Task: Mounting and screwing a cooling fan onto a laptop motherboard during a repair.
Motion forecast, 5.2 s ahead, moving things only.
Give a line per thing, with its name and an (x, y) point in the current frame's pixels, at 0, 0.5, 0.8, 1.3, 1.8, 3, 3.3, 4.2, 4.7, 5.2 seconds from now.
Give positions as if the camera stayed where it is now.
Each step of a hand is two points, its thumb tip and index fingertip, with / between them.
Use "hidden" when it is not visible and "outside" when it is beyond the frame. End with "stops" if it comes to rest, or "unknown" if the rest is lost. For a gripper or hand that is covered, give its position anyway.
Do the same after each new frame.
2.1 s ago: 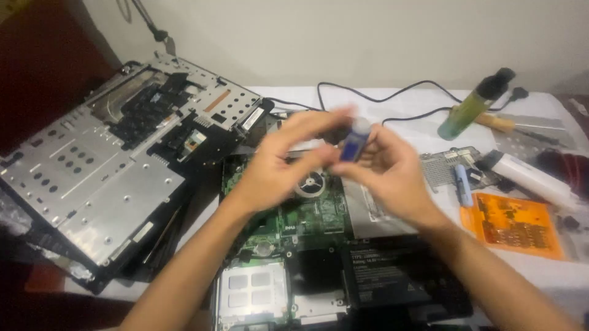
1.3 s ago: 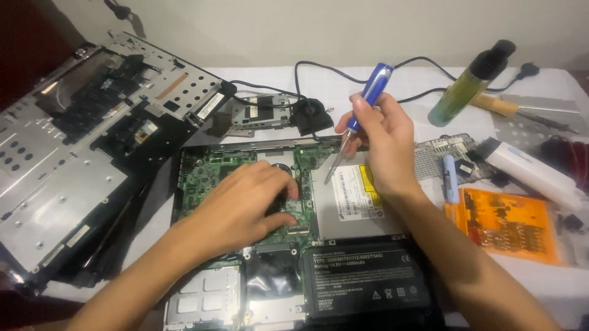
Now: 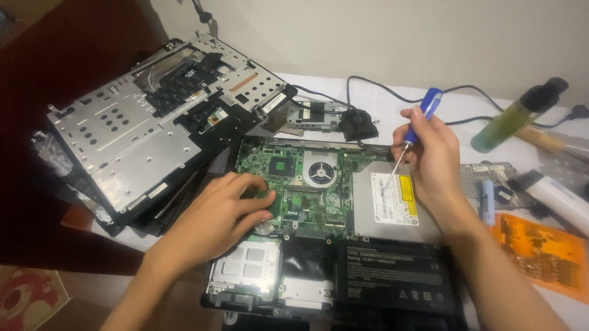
blue-handled screwdriver: (410, 138) (411, 141) (418, 142) (426, 151) (432, 149) (420, 151) (427, 151) (412, 159) (411, 161) (415, 151)
black cooling fan: (357, 125) (357, 125) (357, 125) (357, 125) (357, 125) (373, 117) (380, 115) (372, 137) stops
silver metal drive caddy: (315, 116) (315, 116) (315, 116) (315, 116) (315, 116) hidden hidden (333, 116) (343, 117) (382, 119)
left hand: (267, 219)/(270, 207) (273, 225)/(274, 199) (274, 218)/(274, 195) (275, 195)/(276, 177) (303, 166)/(302, 151) (367, 142)/(370, 115) (368, 140)/(374, 99) (310, 122)/(323, 100) (308, 134)/(335, 101) (388, 101)/(362, 96)
right hand: (418, 107)/(402, 116) (415, 111)/(399, 117) (426, 111)/(398, 117) (432, 103)/(417, 132) (443, 99)/(422, 130) (419, 107)/(398, 139) (430, 103)/(405, 132) (407, 112)/(380, 132) (402, 114)/(374, 133) (428, 106)/(403, 116)

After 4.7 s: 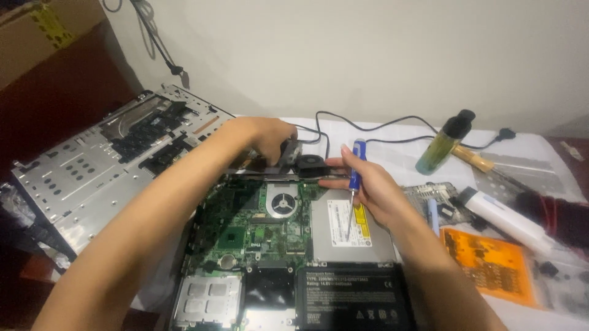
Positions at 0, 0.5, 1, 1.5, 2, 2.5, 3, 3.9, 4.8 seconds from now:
blue-handled screwdriver: (353, 187) (358, 178) (341, 189) stops
silver metal drive caddy: (290, 153) (318, 152) (317, 143) stops
heatsink with copper pipe: (250, 157) (250, 157) (257, 150) (265, 140) (293, 179) (288, 187) (287, 187) (272, 186) (255, 190)
left hand: (265, 169)/(290, 138) (330, 136)/(313, 132) (275, 155)/(287, 146) (284, 123)/(295, 111) (281, 193)/(292, 183) (274, 194)/(283, 189) (269, 197)/(284, 188) (273, 207)/(266, 186) (244, 209)/(247, 195)
right hand: (338, 147)/(321, 164) (359, 139)/(347, 148) (324, 156)/(314, 159) (327, 149)/(313, 159) stops

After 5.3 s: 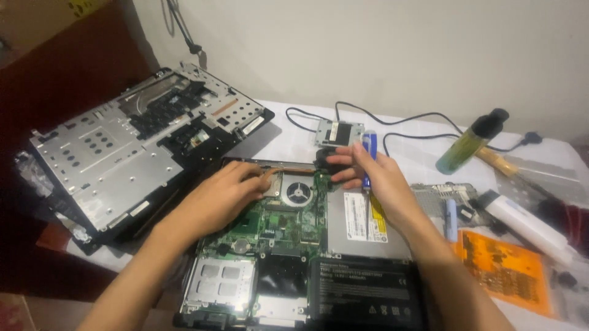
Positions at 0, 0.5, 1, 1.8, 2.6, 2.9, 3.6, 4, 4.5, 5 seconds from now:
blue-handled screwdriver: (367, 183) (366, 181) (332, 156) (286, 121) (281, 136) (282, 131) (272, 134) (273, 136) (274, 134) (269, 126)
heatsink with copper pipe: (273, 177) (272, 176) (265, 180) (271, 181) (264, 178) stops
left hand: (260, 199)/(262, 193) (258, 198)/(258, 191) (257, 199)/(256, 195) (291, 165)/(284, 162) (280, 174)/(276, 163) (291, 116)/(287, 72) (286, 118)/(278, 111) (286, 124)/(280, 112) (280, 121)/(282, 111) (269, 103)/(284, 96)
right hand: (354, 142)/(335, 153) (356, 138)/(335, 151) (336, 121)/(323, 141) (277, 113)/(278, 113) (263, 131)/(268, 135) (264, 134)/(265, 150) (259, 146)/(259, 158) (271, 157)/(277, 171) (253, 141)/(249, 160) (266, 136)/(263, 155)

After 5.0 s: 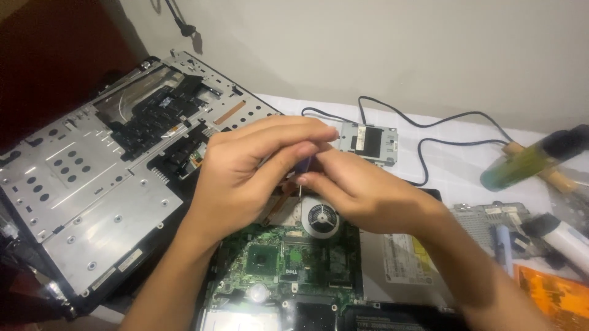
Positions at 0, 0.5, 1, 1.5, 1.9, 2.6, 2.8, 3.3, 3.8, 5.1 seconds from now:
blue-handled screwdriver: (303, 167) (304, 170) (299, 177) (298, 168) (296, 177) (299, 182) (298, 176) (298, 178) (295, 176) (307, 171)
left hand: (309, 144)/(331, 133) (306, 145)/(331, 129) (318, 143)/(334, 116) (314, 137)/(333, 134) (317, 144)/(340, 137) (317, 145)/(337, 138) (315, 142)/(338, 137) (316, 145)/(333, 138) (302, 142)/(333, 136) (319, 149)/(337, 135)
right hand: (295, 175)/(289, 194) (296, 179)/(294, 193) (300, 167)/(297, 142) (283, 165)/(284, 127) (294, 168)/(295, 138) (296, 173)/(292, 138) (300, 178)/(291, 143) (287, 175)/(304, 141) (288, 184)/(277, 144) (297, 180)/(288, 169)

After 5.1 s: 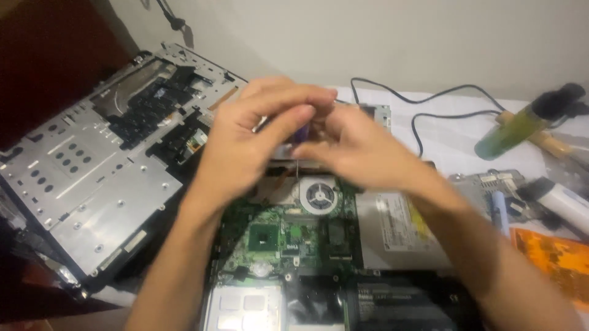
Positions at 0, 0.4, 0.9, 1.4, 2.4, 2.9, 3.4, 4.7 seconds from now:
blue-handled screwdriver: (299, 138) (297, 135) (297, 148) (288, 148) (285, 153) (295, 148) (291, 164) (290, 160)
left hand: (308, 112)/(326, 97) (309, 100)/(318, 81) (293, 100)/(314, 95) (282, 99)/(303, 97) (293, 106)/(304, 100) (294, 112)/(314, 105) (286, 113)/(311, 99) (285, 105)/(300, 95)
right hand: (291, 149)/(282, 140) (274, 140)/(290, 138) (298, 156)/(298, 150) (310, 185)/(306, 183) (318, 184)/(314, 185) (310, 137)/(307, 142) (284, 188)/(275, 180) (281, 172)/(277, 175)

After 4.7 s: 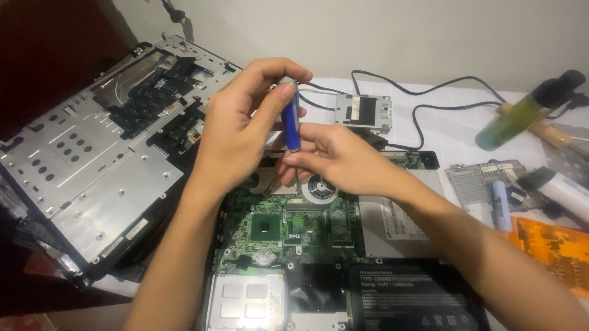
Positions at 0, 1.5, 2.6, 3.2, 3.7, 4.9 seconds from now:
blue-handled screwdriver: (293, 144) (305, 149) (296, 139) (297, 148) (302, 140) (296, 138)
left hand: (288, 87)/(303, 78) (310, 110)/(335, 98) (311, 105)/(320, 78) (306, 116)/(319, 80) (304, 116)/(317, 101) (302, 108)/(312, 103)
right hand: (284, 158)/(279, 162) (300, 147)/(289, 130) (285, 150)/(289, 101) (285, 150)/(261, 98) (294, 154)/(280, 127) (278, 149)/(270, 137)

